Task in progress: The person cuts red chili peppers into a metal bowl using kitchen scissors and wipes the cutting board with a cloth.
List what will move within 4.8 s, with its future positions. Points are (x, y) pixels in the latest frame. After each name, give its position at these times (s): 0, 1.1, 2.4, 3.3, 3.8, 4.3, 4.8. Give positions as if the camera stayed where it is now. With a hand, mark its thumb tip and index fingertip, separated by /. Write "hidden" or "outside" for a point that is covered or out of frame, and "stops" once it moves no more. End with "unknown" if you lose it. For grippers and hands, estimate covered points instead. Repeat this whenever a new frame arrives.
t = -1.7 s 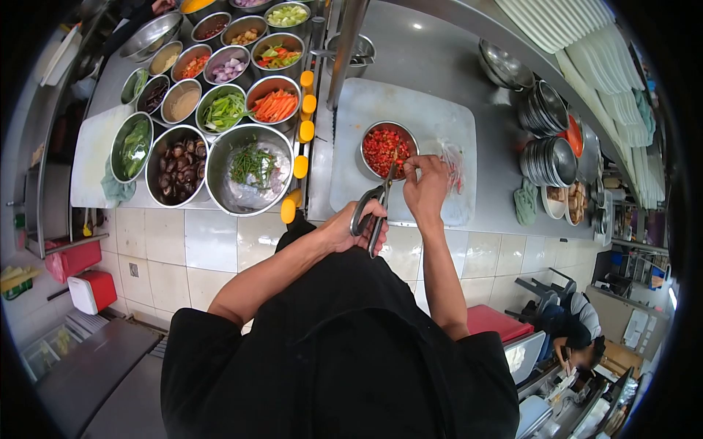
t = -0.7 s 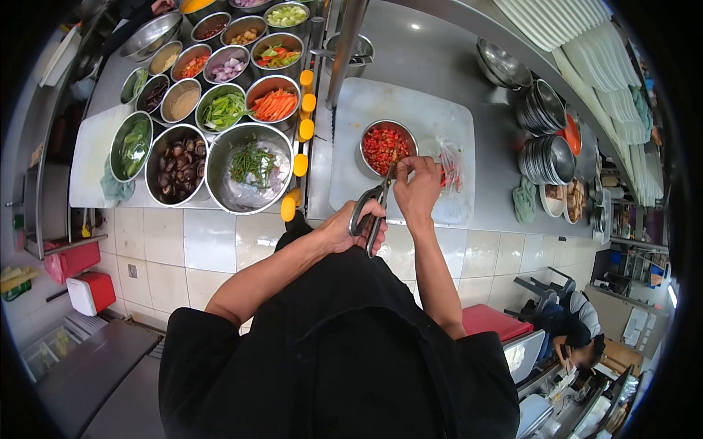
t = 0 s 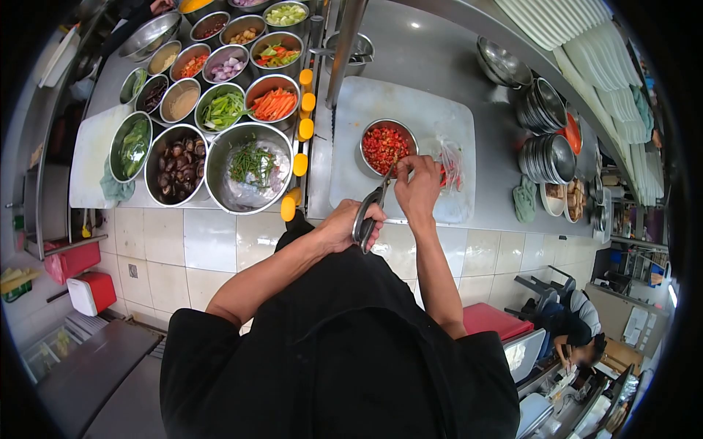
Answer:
black-handled kitchen scissors: (377, 200) (364, 185) (372, 184) stops
red chili pepper: hidden hidden hidden (454, 180) (419, 149) (399, 151) (399, 152)
left hand: (382, 211)/(380, 223) (368, 197)/(369, 211) (370, 199)/(374, 208) (369, 197)/(372, 210) (370, 198)/(374, 216) (365, 195)/(378, 218) (374, 202)/(378, 217)
right hand: (406, 167)/(406, 163) (417, 145)/(418, 143) (437, 174)/(436, 168) (464, 186)/(466, 187) (432, 160)/(434, 160) (414, 164)/(417, 160) (415, 165)/(417, 159)

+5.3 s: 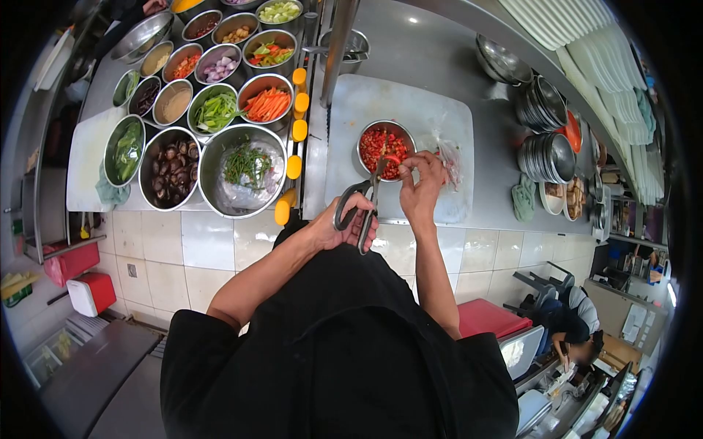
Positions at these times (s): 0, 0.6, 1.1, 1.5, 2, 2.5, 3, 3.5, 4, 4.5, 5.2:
black-handled kitchen scissors: (370, 189) (371, 192) (371, 191) (371, 192) (371, 192) (373, 194) (375, 194) (376, 197) (365, 193) (360, 194) (343, 198)
metal bowl of chopped red chilies: (387, 150) (387, 150) (387, 150) (387, 150) (387, 150) (387, 150) (387, 150) (387, 150) (387, 150) (387, 150) (372, 169)
left hand: (371, 203)/(373, 224) (370, 204)/(374, 221) (369, 203)/(371, 221) (370, 207)/(370, 221) (370, 206)/(374, 228) (373, 208)/(375, 226) (373, 212)/(375, 227) (377, 212)/(376, 231) (367, 213)/(365, 223) (362, 213)/(359, 225) (344, 215)/(338, 228)
right hand: (406, 169)/(407, 164) (405, 168)/(407, 164) (405, 166)/(406, 161) (402, 165)/(403, 161) (401, 167)/(402, 161) (398, 167)/(400, 162) (399, 166)/(399, 162) (398, 166)/(398, 160) (420, 160)/(421, 159) (366, 119)/(371, 95) (395, 187)/(404, 178)

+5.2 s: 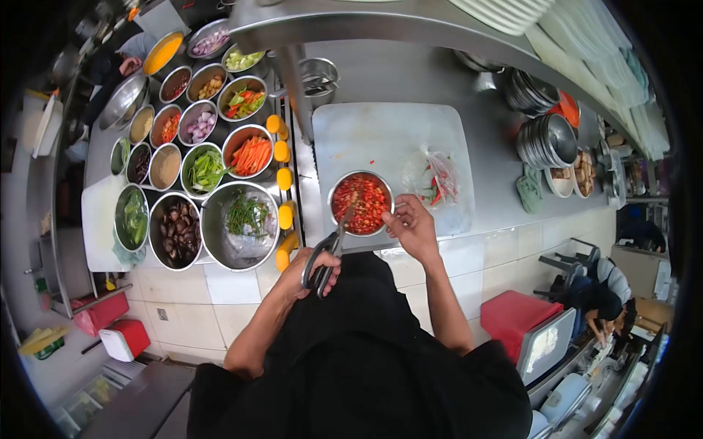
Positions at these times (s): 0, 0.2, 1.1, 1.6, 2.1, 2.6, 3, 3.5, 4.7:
black-handled kitchen scissors: (335, 240) (337, 239) (346, 247) (340, 248) (341, 250) (345, 252) (348, 247) (349, 247) (353, 227)
green cloth: (531, 190) (531, 190) (531, 190) (531, 190) (519, 180) (378, 101) (331, 148) (357, 126) (520, 204)
left hand: (337, 257)/(335, 269) (337, 259)/(338, 270) (351, 266)/(354, 276) (340, 274)/(344, 282) (346, 276)/(348, 284) (354, 277)/(354, 283) (359, 273)/(359, 278) (361, 274)/(361, 279) (358, 251)/(356, 257)
right hand: (387, 216)/(395, 205) (395, 173)/(392, 157) (379, 180)/(372, 163) (487, 168)/(501, 160) (517, 180)/(522, 178) (362, 126)/(361, 110) (324, 164)/(315, 145) (374, 135)/(364, 126) (442, 176)/(446, 161)

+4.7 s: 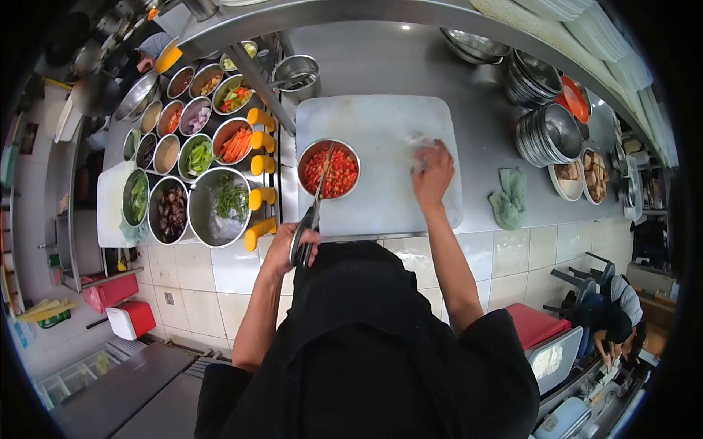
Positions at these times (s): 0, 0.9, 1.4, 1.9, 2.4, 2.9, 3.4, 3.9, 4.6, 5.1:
black-handled kitchen scissors: (313, 211) (308, 172) (306, 170) (307, 168) (310, 170) (319, 172) (326, 218) (319, 226) (325, 257) (329, 237)
clear plastic bag of chilies: (424, 156) (435, 129) stops
green cloth: (509, 199) (507, 194) (376, 138) (318, 230) (437, 255) (483, 146) (488, 250) (439, 68) (361, 20) (392, 70)
left hand: (316, 234)/(316, 241) (307, 191)/(309, 199) (306, 189)/(306, 198) (303, 186)/(306, 195) (308, 190)/(311, 199) (319, 192)/(322, 198) (329, 241)/(328, 244) (329, 253)/(323, 254) (348, 266)/(349, 267) (354, 255)/(353, 254)
right hand: (421, 167)/(424, 150) (500, 203)/(509, 200) (371, 161)/(376, 148) (319, 238)/(312, 231) (438, 256)/(433, 252) (477, 170)/(479, 151) (503, 246)/(503, 237) (443, 43)/(439, 41) (345, 9)/(345, 14) (396, 72)/(387, 62)

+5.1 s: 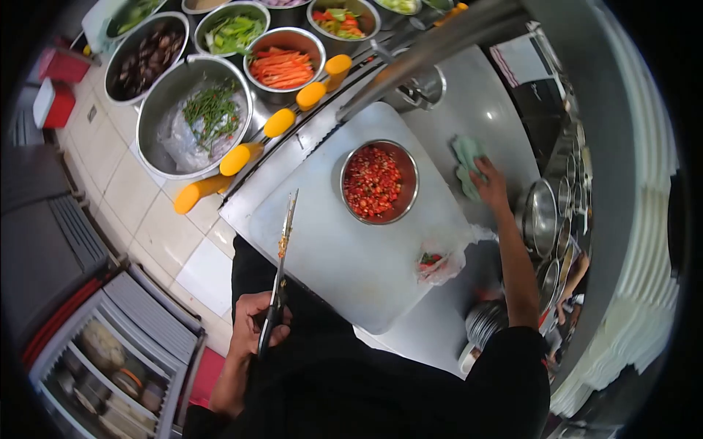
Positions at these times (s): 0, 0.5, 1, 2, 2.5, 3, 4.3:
black-handled kitchen scissors: (278, 280) (250, 278) (255, 273) (298, 264) (278, 249) (275, 254) (273, 255)
clear plastic bag of chilies: (443, 258) (443, 258) (443, 258) (443, 258) (432, 257) (428, 267) (423, 261)
green cloth: (468, 165) (392, 330) (437, 337) (434, 330) stops
left hand: (290, 330)/(286, 317) (242, 331)/(237, 320) (237, 308)/(212, 299) (277, 295)/(267, 289) (259, 274)/(248, 267) (249, 280)/(241, 271) (253, 285)/(244, 276)
right hand: (472, 174)/(476, 159) (393, 344)/(401, 336) (437, 318)/(453, 315) (431, 264)/(435, 258) (396, 259)/(398, 257) (409, 282)/(434, 277) (394, 269)/(397, 268)

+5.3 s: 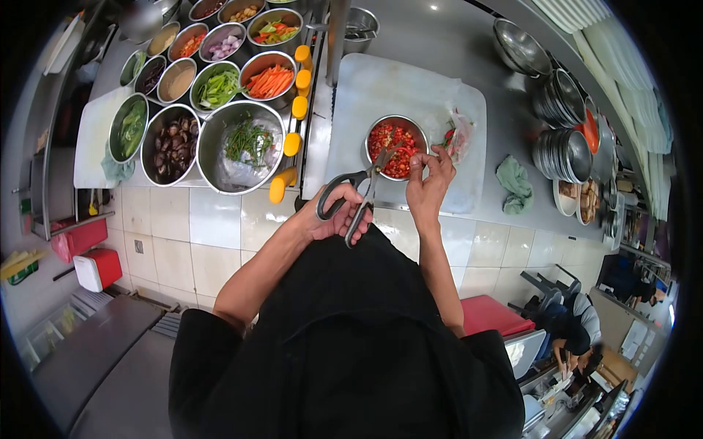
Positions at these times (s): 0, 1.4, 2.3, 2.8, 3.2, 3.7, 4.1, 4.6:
black-handled kitchen scissors: (368, 182) (369, 187) (370, 186) (368, 190) (354, 195) (351, 195) (358, 191) (372, 196)
left hand: (355, 196)/(368, 219) (362, 203)/(367, 223) (367, 202)/(365, 221) (368, 207)/(362, 221) (362, 208)/(357, 220) (344, 219)/(340, 231) (353, 213)/(353, 225) (369, 222)/(371, 232)
right hand: (415, 162)/(417, 159) (411, 163)/(412, 159) (406, 157)/(408, 154) (410, 156)/(411, 152) (287, 120)/(292, 110) (452, 157)/(459, 151) (450, 157)/(458, 156) (449, 163)/(457, 162)

